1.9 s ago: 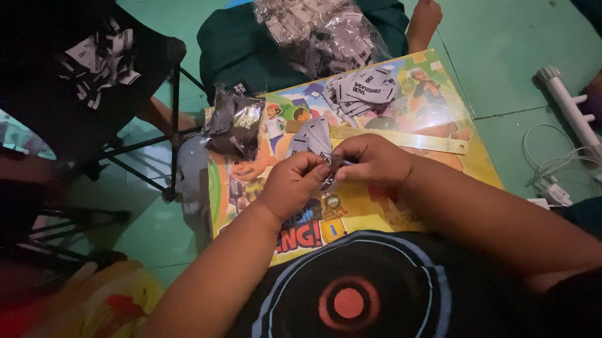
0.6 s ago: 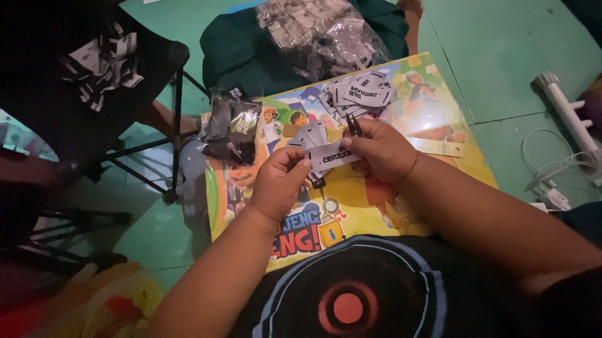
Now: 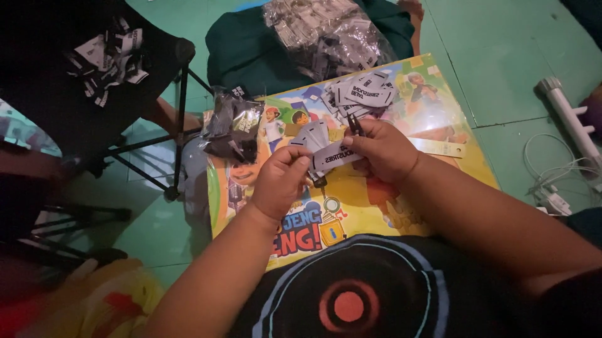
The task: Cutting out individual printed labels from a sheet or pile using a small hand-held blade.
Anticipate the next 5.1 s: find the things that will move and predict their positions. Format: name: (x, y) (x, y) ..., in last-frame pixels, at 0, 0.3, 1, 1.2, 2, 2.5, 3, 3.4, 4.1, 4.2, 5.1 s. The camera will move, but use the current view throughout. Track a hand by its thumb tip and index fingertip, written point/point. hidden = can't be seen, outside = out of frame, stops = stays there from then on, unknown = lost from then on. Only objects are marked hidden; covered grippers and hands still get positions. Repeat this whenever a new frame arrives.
small dark thread snips: (355, 125) (354, 126) (341, 172) (337, 174) (338, 164) (331, 160) (329, 161) stops
grey printed fabric label: (334, 156) (334, 157) (311, 168) (303, 167) (320, 165) (318, 167) (318, 168) (318, 169) stops
left hand: (305, 158)/(313, 154) (308, 160)/(314, 159) (287, 150)/(295, 148) (276, 146)/(283, 145) (328, 176)/(319, 158) (311, 161)/(313, 159) (314, 161)/(315, 160) (313, 162)/(314, 160) (316, 164)/(318, 162) (318, 165)/(318, 163) (319, 167)/(318, 165)
right hand: (342, 142)/(346, 142) (342, 143)/(345, 143) (336, 178)/(333, 177) (336, 183)/(335, 182) (335, 171)/(332, 174) (339, 160)/(327, 164) (338, 163)/(325, 165) (338, 165)/(326, 168) (337, 170)/(325, 169) stops

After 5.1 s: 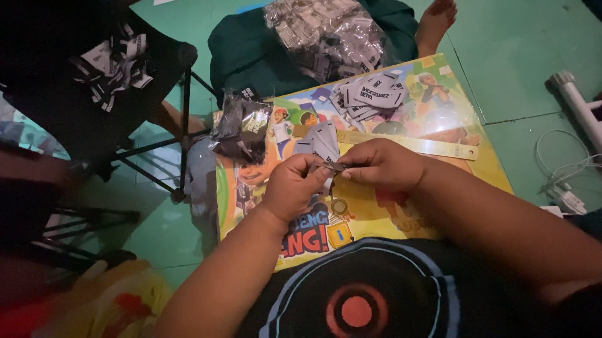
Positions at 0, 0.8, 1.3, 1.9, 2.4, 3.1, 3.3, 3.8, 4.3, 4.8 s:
small dark thread snips: (338, 167) (338, 168) (340, 160) (337, 165) (337, 166) (339, 151) (338, 161) (338, 164) stops
right hand: (346, 173)/(335, 171) (346, 173)/(334, 171) (346, 162)/(335, 163) (345, 169)/(335, 171) (344, 172)/(333, 170) (346, 155)/(335, 158) (343, 166)/(333, 166) (345, 169)/(333, 169) (342, 170)/(332, 171) (341, 173)/(333, 174)

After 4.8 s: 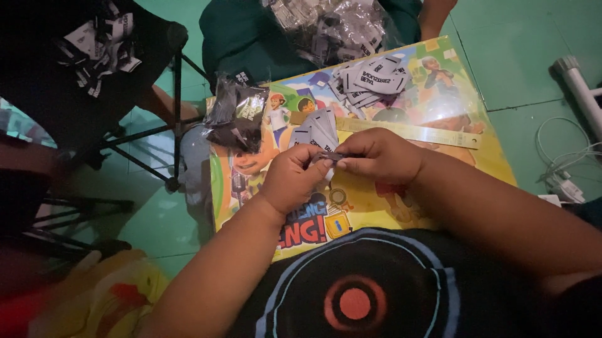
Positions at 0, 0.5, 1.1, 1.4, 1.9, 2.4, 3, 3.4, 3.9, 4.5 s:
small dark thread snips: (337, 156) (335, 155) (335, 155) (339, 143) (342, 145) (367, 125) (411, 76) (376, 119) (345, 139) (361, 131)
grey printed fabric label: (328, 163) (328, 163) (328, 163) (332, 161) (329, 157) (336, 147) (378, 97) stops
left hand: (327, 160)/(327, 158) (329, 159)/(327, 159) (326, 156)/(330, 159) (327, 153)/(331, 157) (340, 169)/(336, 161) (335, 158)/(331, 159) (315, 157)/(316, 153) (309, 160)/(298, 147) (331, 164)/(330, 159) (320, 155)/(313, 134)
right hand: (341, 162)/(333, 163) (340, 160)/(328, 158) (339, 161)/(327, 158) (344, 148)/(335, 148) (344, 151)/(342, 149) (353, 133)/(355, 133) (396, 75)/(398, 69) (369, 123)/(372, 116) (351, 141)/(345, 130) (346, 141)/(341, 125)

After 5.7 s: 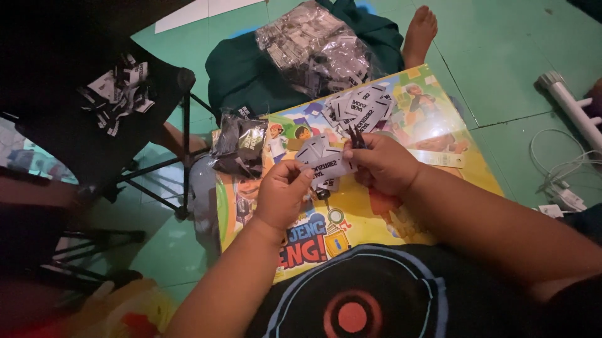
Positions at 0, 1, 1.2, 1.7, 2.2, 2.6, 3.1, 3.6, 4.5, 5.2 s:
small dark thread snips: (357, 138) (359, 132) (348, 166) (334, 174) (329, 178) (328, 181) (329, 179) (329, 180) (337, 165) (343, 161)
grey printed fabric label: (329, 165) (327, 161) (317, 173) (316, 188) (322, 194) (320, 200) (320, 201) (320, 202) (319, 199) (319, 186)
left hand: (308, 172)/(309, 170) (312, 175)/(312, 170) (296, 168)/(296, 168) (310, 175)/(308, 174) (317, 178)/(318, 178) (317, 179)/(319, 177) (321, 182)/(324, 179) (322, 183)/(323, 177) (317, 176)/(321, 176) (311, 168)/(314, 170)
right hand: (342, 156)/(347, 155) (342, 151)/(343, 150) (336, 179)/(339, 178) (338, 173)/(327, 181) (334, 179)/(324, 185) (332, 186)/(323, 186) (331, 187)/(324, 184) (330, 187)/(322, 186) (335, 173)/(331, 171) (337, 169)/(331, 170)

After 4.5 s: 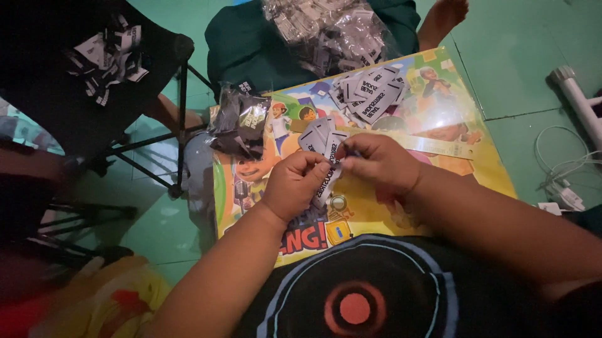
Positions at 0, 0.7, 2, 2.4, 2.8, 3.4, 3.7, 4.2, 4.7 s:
small dark thread snips: (346, 150) (351, 146) (355, 145) (365, 132) (402, 84) (346, 158) (344, 158) (353, 144) (362, 129)
grey printed fabric label: (325, 185) (325, 172) (326, 165) (334, 153) (373, 95) (378, 100) stops
grey and black printed label: hidden hidden hidden hidden (327, 161) (327, 161) (328, 156) (334, 175) (329, 156)
left hand: (324, 161)/(328, 161) (318, 152)/(321, 154) (300, 145)/(306, 149) (312, 154)/(312, 152) (331, 179)/(327, 156) (325, 179)/(321, 158) (318, 169)/(321, 162) (324, 166)/(326, 161) (309, 146)/(312, 150)
right hand: (344, 159)/(339, 157) (344, 155)/(339, 155) (343, 158)/(342, 163) (352, 148)/(349, 144) (387, 88)/(395, 82) (348, 168)/(345, 153) (349, 170)/(342, 153) (337, 180)/(339, 155) (350, 147)/(350, 147)

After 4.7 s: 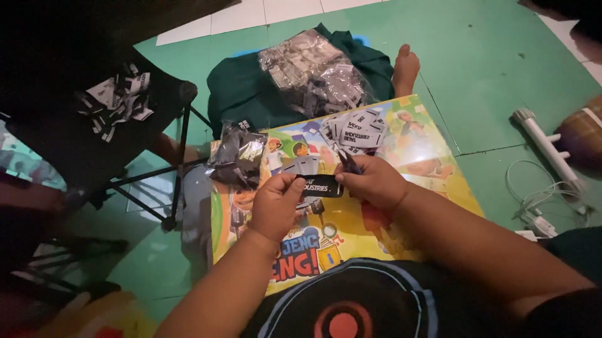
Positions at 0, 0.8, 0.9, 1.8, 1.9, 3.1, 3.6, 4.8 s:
small dark thread snips: (347, 162) (349, 160) (348, 160) (343, 177) (345, 175) (337, 186) (338, 173) (324, 190)
grey and black printed label: (318, 186) (318, 183) (315, 185) (322, 198) (323, 196) (317, 198) (300, 192) (306, 192)
left hand: (300, 178)/(303, 181) (310, 194)/(306, 191) (309, 193)/(301, 182) (318, 197)/(315, 192) (319, 196)/(314, 193) (312, 195)/(311, 191) (308, 189)/(304, 183) (312, 192)/(313, 189)
right hand: (337, 178)/(337, 179) (335, 178)/(335, 167) (336, 179)/(333, 161) (334, 191)/(335, 191) (335, 188)/(336, 188) (332, 194)/(334, 200) (343, 175)/(332, 183) (329, 194)/(319, 187)

